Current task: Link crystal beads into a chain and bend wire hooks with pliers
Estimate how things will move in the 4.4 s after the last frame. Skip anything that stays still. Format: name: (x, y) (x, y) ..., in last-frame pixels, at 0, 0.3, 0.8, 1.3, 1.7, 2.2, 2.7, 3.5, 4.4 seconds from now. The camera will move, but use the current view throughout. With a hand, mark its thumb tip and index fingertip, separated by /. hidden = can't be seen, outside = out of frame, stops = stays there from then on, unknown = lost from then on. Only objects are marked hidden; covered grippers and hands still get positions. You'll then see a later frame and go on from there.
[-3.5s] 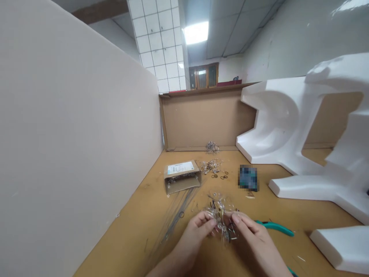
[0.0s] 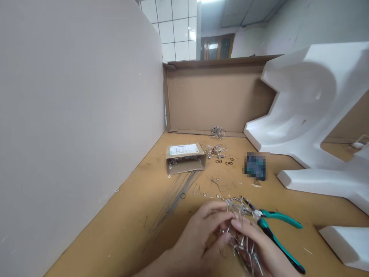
crystal bead and wire chain: (242, 239) (247, 240) (246, 231) (227, 246) (224, 235) (220, 240) (218, 250) (226, 212) (227, 211)
left hand: (227, 237)/(236, 218) outside/(243, 234) (231, 249)/(239, 231) outside/(230, 217) (231, 252)/(221, 200) (226, 237)/(229, 221) (221, 214)/(217, 218) (208, 201)/(207, 190) (207, 200)/(202, 199)
right hand: (233, 219)/(228, 217) (238, 209)/(235, 211) (236, 215)/(234, 208) (209, 262)/(205, 250) (216, 273)/(202, 250) (210, 276)/(196, 236) outside/(203, 236) (238, 216)/(237, 198) (244, 212)/(248, 206)

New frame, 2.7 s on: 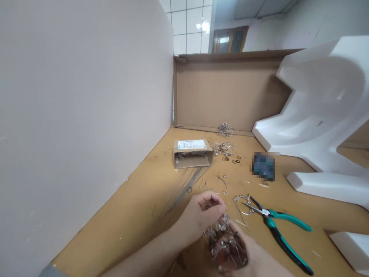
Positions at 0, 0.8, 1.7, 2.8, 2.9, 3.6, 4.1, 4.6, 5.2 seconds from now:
crystal bead and wire chain: (226, 242) (235, 208) (236, 206) (246, 205) (244, 206) (234, 206) (232, 198) (231, 198) (231, 195)
left hand: (231, 208)/(226, 212) (217, 195)/(216, 185) (216, 195)/(210, 193) (218, 208)/(221, 206) (219, 209)/(222, 207) (210, 186)/(208, 187) (224, 213)/(231, 200) (228, 209)/(231, 209) (226, 204)/(223, 209)
right hand: (218, 273)/(208, 228) (247, 212)/(245, 195) (253, 209)/(258, 204) (260, 213)/(261, 208) (260, 214)/(261, 210) (248, 210)/(247, 200) (248, 206)/(244, 199) (246, 208)/(246, 199) (245, 207)/(250, 200)

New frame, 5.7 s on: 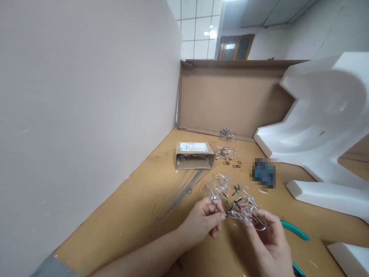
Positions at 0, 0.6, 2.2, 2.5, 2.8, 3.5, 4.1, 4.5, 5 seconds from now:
crystal bead and wire chain: (232, 202) (228, 213) (228, 210) (231, 197) (228, 199) (225, 201) (222, 205) (222, 206) (220, 196)
left hand: (228, 215)/(221, 213) (225, 212)/(219, 211) (210, 207)/(216, 213) (223, 209)/(229, 204) (222, 205)/(225, 205) (219, 204)/(218, 210) (214, 200)/(219, 204) (218, 202)/(216, 205) (209, 200)/(210, 204)
right hand: (245, 221)/(251, 213) (245, 237)/(234, 236) unknown

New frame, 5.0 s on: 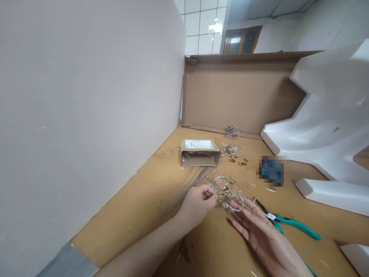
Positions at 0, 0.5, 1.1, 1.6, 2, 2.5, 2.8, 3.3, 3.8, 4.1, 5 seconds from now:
crystal bead and wire chain: (227, 192) (208, 189) (216, 194) (226, 202) (230, 211) (232, 212) (226, 216) (232, 230) stops
small dark elastic band: (245, 164) (245, 164) (245, 164) (247, 163) (249, 163) (247, 166) (229, 176) (225, 179) (212, 187) (216, 194) (220, 197)
small dark elastic band: (242, 164) (242, 164) (242, 164) (244, 163) (246, 163) (245, 167) (227, 175) hidden hidden hidden hidden
left hand: (216, 197)/(216, 201) (205, 182)/(202, 191) (207, 181)/(205, 191) (218, 191)/(214, 201) (223, 203)/(221, 210) (219, 195)/(217, 203) (215, 186)/(215, 190) (210, 180)/(207, 185) (217, 187)/(213, 192) (217, 187)/(214, 193) (222, 195)/(223, 187)
right hand: (245, 208)/(240, 198) (254, 204)/(252, 196) (250, 166)/(251, 164) unknown

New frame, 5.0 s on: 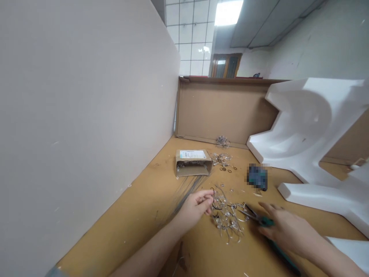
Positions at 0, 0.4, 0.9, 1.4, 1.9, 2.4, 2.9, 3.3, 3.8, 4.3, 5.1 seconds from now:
green-handled needle-nose pliers: (265, 222) (265, 224) (279, 211) (266, 214) (248, 218) (236, 216) (236, 213) (236, 213) (250, 202) (262, 216) (264, 214)
small dark elastic band: (213, 202) (213, 204) (212, 203) (215, 199) (218, 203) (219, 209) (219, 211) (219, 211) (219, 215) (216, 210) (231, 192)
left hand: (215, 201)/(216, 194) (214, 199)/(212, 193) (214, 198)/(213, 192) (215, 200)/(216, 190) (219, 210)/(222, 194) (223, 219)/(227, 201) (221, 217)/(226, 201) (221, 217)/(226, 202) (221, 215)/(224, 198) (215, 201)/(213, 201) (233, 191)/(231, 190)
right hand: (260, 225)/(255, 210) (280, 242)/(267, 219) (293, 224)/(279, 215) unknown

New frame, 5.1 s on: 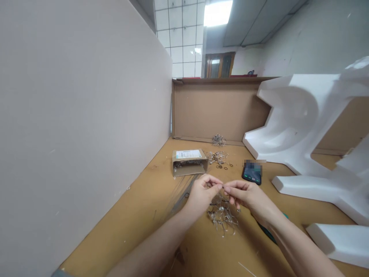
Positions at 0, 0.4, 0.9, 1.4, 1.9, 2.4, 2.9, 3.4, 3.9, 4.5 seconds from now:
crystal bead and wire chain: (223, 214) (221, 211) (220, 214) (225, 218) (225, 240) (224, 241) (225, 243) (222, 237) (221, 237) (221, 234)
small dark elastic band: (223, 187) (223, 200) (220, 201) (222, 201) (219, 208) (218, 216) (219, 220) (220, 208) (219, 210) (222, 213)
left hand: (225, 186)/(223, 186) (216, 196)/(219, 200) (217, 201)/(220, 204) (217, 202)/(219, 206) (214, 212)/(215, 217) (215, 213)/(216, 220) (219, 217)/(218, 226) (216, 211)/(218, 213) (215, 213)/(217, 217) (216, 221)/(219, 222)
right hand: (223, 188)/(222, 192) (232, 205)/(233, 212) (224, 202)/(223, 208) (225, 203)/(229, 208) (222, 201)/(224, 211) (220, 216)/(221, 220) (219, 215)/(218, 217) (219, 208)/(219, 216) (218, 211)/(220, 217) (220, 217)/(228, 220)

